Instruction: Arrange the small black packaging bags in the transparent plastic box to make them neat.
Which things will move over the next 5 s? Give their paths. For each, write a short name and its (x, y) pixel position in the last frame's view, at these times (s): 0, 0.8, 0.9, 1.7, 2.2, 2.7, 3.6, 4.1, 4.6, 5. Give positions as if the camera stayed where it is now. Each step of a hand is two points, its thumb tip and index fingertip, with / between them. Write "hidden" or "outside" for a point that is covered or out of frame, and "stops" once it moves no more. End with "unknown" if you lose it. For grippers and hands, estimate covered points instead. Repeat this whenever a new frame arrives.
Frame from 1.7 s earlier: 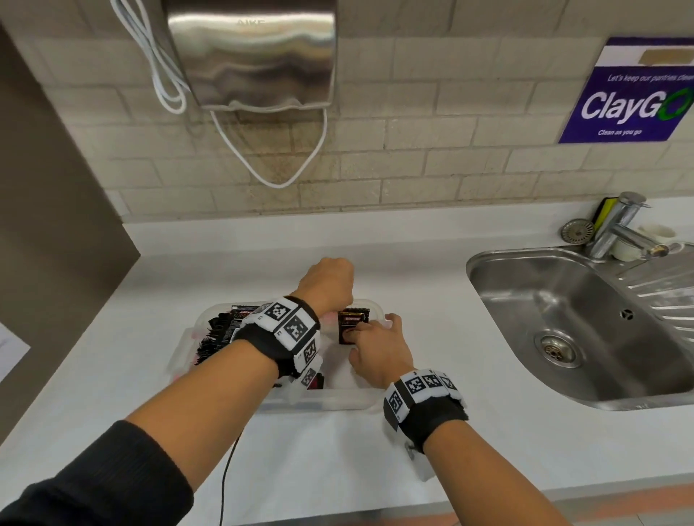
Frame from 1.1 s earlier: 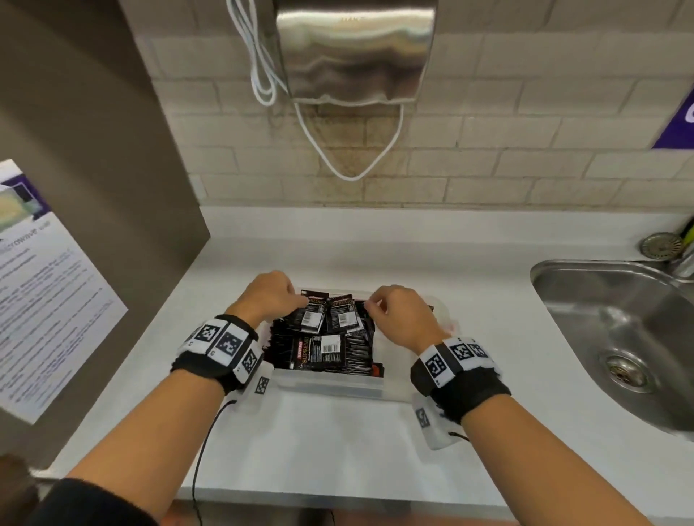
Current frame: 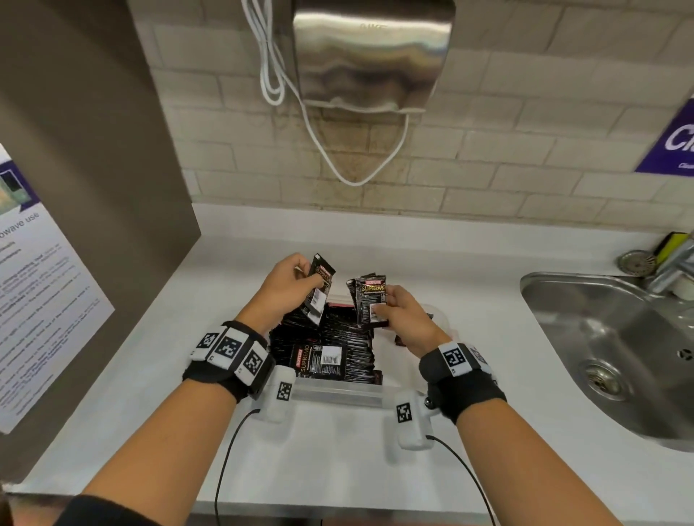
small bunch of black coffee sachets: (318, 289) (387, 296) (402, 300) (414, 336) (414, 332) (413, 333) (421, 338) (421, 338) hidden hidden
small bunch of black coffee sachets: (370, 299) (458, 318) (464, 321) (456, 329) (450, 326) (449, 323) (458, 331) (455, 314) (464, 311) (440, 324)
left hand: (320, 282)/(309, 278) (394, 283)/(411, 285) (402, 289)/(430, 289) (403, 321)/(417, 316) (405, 319)/(410, 308) (403, 315)/(418, 312) (444, 317)/(451, 307) (425, 295)/(435, 287) (406, 323)/(415, 317) (403, 320)/(413, 318)
right hand: (377, 309)/(374, 293) (457, 319)/(446, 306) (462, 321)/(451, 308) (451, 334)/(442, 317) (449, 334)/(438, 316) (446, 328)/(437, 311) (457, 310)/(431, 316) (448, 316)/(444, 304) (456, 317)/(462, 304) (442, 329)/(446, 315)

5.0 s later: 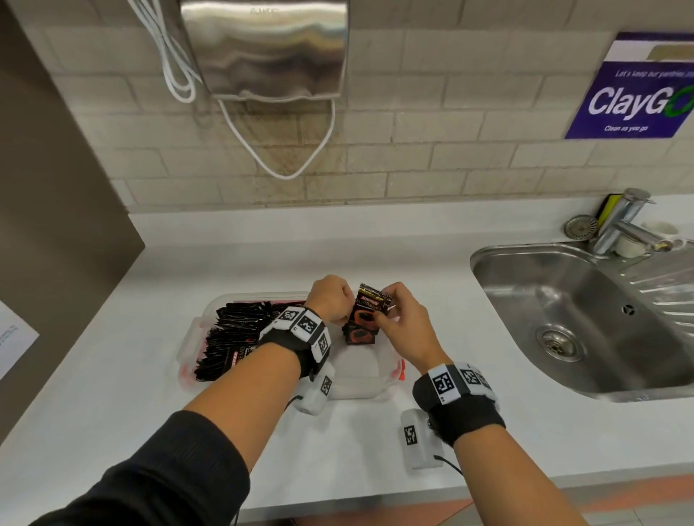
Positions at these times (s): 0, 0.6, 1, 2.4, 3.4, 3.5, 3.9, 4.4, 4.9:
small bunch of black coffee sachets: (369, 309) (354, 324) (352, 326) (339, 327) (339, 327) (339, 327) hidden hidden hidden
black coffee sachet with barcode: hidden (243, 361) (243, 361) (262, 358) (323, 291) (329, 293) (359, 335) hidden hidden
left hand: (345, 309)/(353, 306) (342, 296)/(340, 304) (343, 278)/(345, 297) (258, 363)/(270, 336) (302, 278)/(298, 266) (312, 283)/(306, 263) (354, 320)/(359, 317) (359, 322)/(354, 301) (341, 280)/(349, 302)
right hand: (379, 314)/(381, 299) (366, 327)/(363, 306) (354, 335)/(360, 284) (349, 331)/(351, 283) (327, 304)/(323, 290) (333, 321)/(330, 292) (362, 335)/(357, 337) (351, 348)/(362, 358) (349, 348)/(356, 356)

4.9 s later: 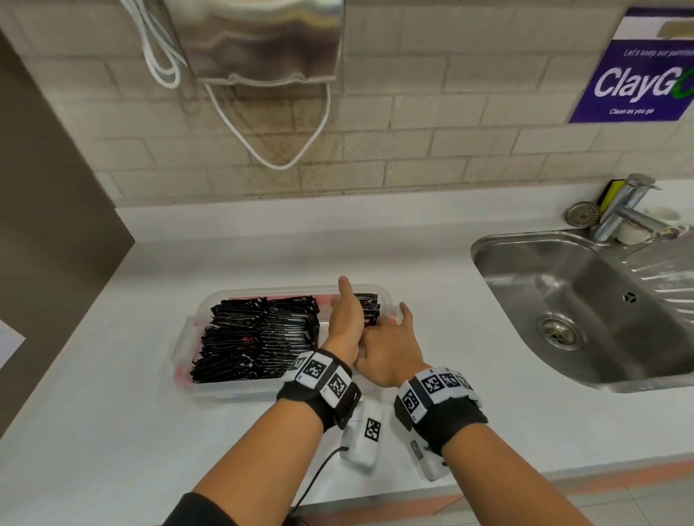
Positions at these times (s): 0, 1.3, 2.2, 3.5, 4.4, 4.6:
left hand: (341, 276)/(349, 297) (345, 287)/(362, 307) (345, 282)/(365, 310) (284, 368)/(290, 357) (280, 370)/(272, 365) (281, 358)/(271, 350)
right hand: (351, 345)/(357, 353) (349, 350)/(354, 327) (351, 344)/(355, 343) (310, 368)/(310, 364) (306, 343)/(311, 356) (311, 332)/(310, 355)

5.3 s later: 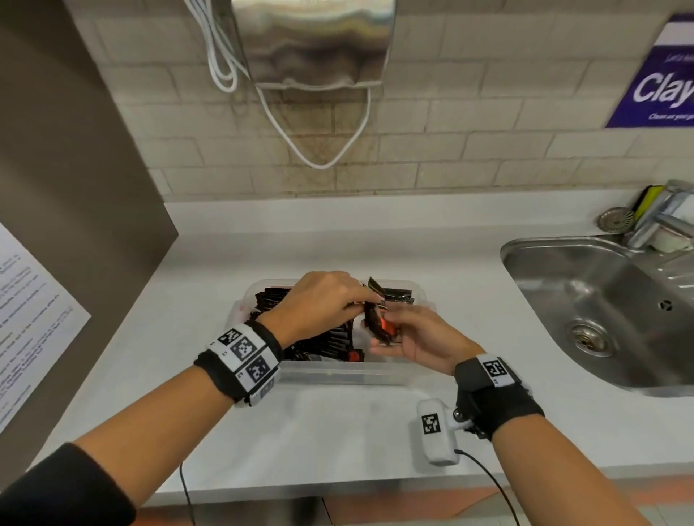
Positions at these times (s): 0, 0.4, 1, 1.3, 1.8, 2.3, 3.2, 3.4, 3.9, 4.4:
bunch of black coffee sachets: (377, 316) (408, 300) (365, 302) (334, 292) (335, 294) (371, 299) (388, 309) (390, 316) (393, 326) (387, 320)
black and red coffee sachet: hidden hidden hidden (388, 304) (395, 328) hidden hidden hidden hidden hidden
left hand: (365, 304)/(383, 295) (407, 279)/(397, 276) (391, 294)/(388, 289) (371, 281)/(373, 281) (369, 293)/(373, 280) (402, 300)/(397, 293) (383, 317)/(393, 312) (380, 310)/(392, 313) (383, 301)/(373, 300) (376, 282)/(389, 291)
right hand: (380, 313)/(365, 310) (402, 311)/(405, 291) (388, 289)/(391, 282) (400, 288)/(402, 285) (408, 318)/(400, 313) (402, 323)/(400, 295) (402, 325)/(402, 296) (404, 326)/(401, 306) (405, 331)/(406, 305) (388, 344)/(387, 283)

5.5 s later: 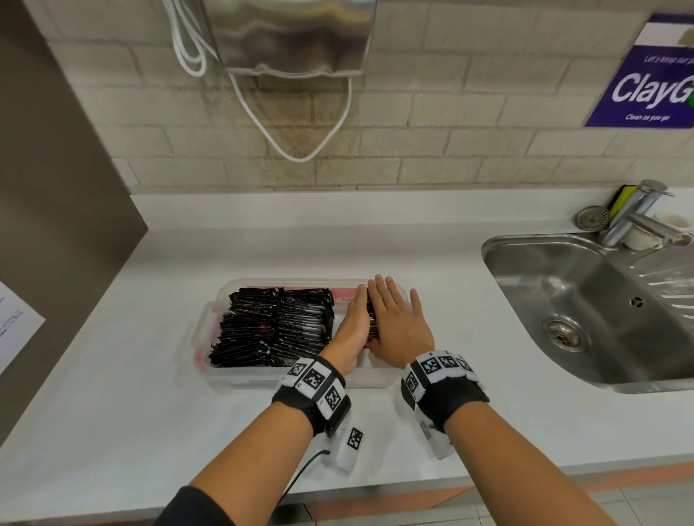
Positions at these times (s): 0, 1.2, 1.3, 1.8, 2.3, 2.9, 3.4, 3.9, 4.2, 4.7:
thick stack of black coffee sachets: hidden hidden hidden hidden hidden (306, 343) (317, 297) (371, 312) (387, 313) (388, 289)
left hand: (362, 284)/(370, 291) (291, 361)/(314, 353) (292, 362)/(312, 351) (304, 362)/(306, 338) (303, 359)/(316, 336) (305, 360)/(297, 350) (321, 307)/(326, 293) (363, 322)/(374, 303) (402, 332)/(404, 282) (402, 276)/(412, 274)
right hand: (365, 332)/(373, 280) (313, 365)/(328, 349) (314, 360)/(327, 346) (316, 353)/(326, 338) (323, 343)/(323, 337) (328, 320)/(324, 336) (354, 297)/(335, 325) (380, 277)/(352, 293) (387, 306)/(385, 287) (403, 291)/(399, 273)

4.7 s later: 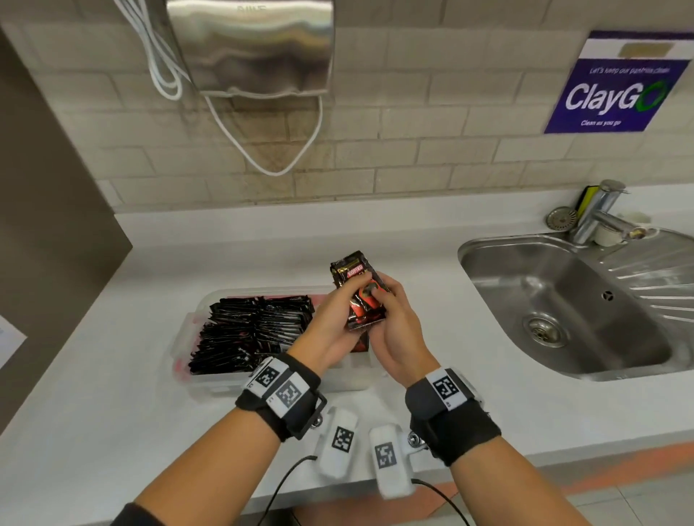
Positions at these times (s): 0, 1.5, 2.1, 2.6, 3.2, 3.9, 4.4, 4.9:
thick stack of black coffee sachets: (358, 290) (304, 285) (321, 288) (310, 285) (305, 281) (301, 282) (294, 282) (289, 276)
black and red coffee sachet: hidden (294, 293) (315, 324) (310, 325) (305, 329) (305, 329) (305, 329) hidden
black and red coffee sachet: hidden hidden hidden hidden hidden (325, 290) (326, 300) (339, 334)
left hand: (370, 276)/(380, 274) (324, 285)/(321, 278) (337, 289)/(334, 285) (328, 287)/(323, 279) (323, 280)/(319, 274) (323, 294)/(315, 272) (317, 291)/(311, 278) (309, 277)/(306, 272)
right hand: (372, 291)/(368, 274) (354, 291)/(355, 286) (363, 330)/(361, 320) (346, 341)/(353, 297) (319, 339)/(323, 322) (336, 274)/(333, 271) (347, 293)/(348, 289) (357, 326)/(350, 321)

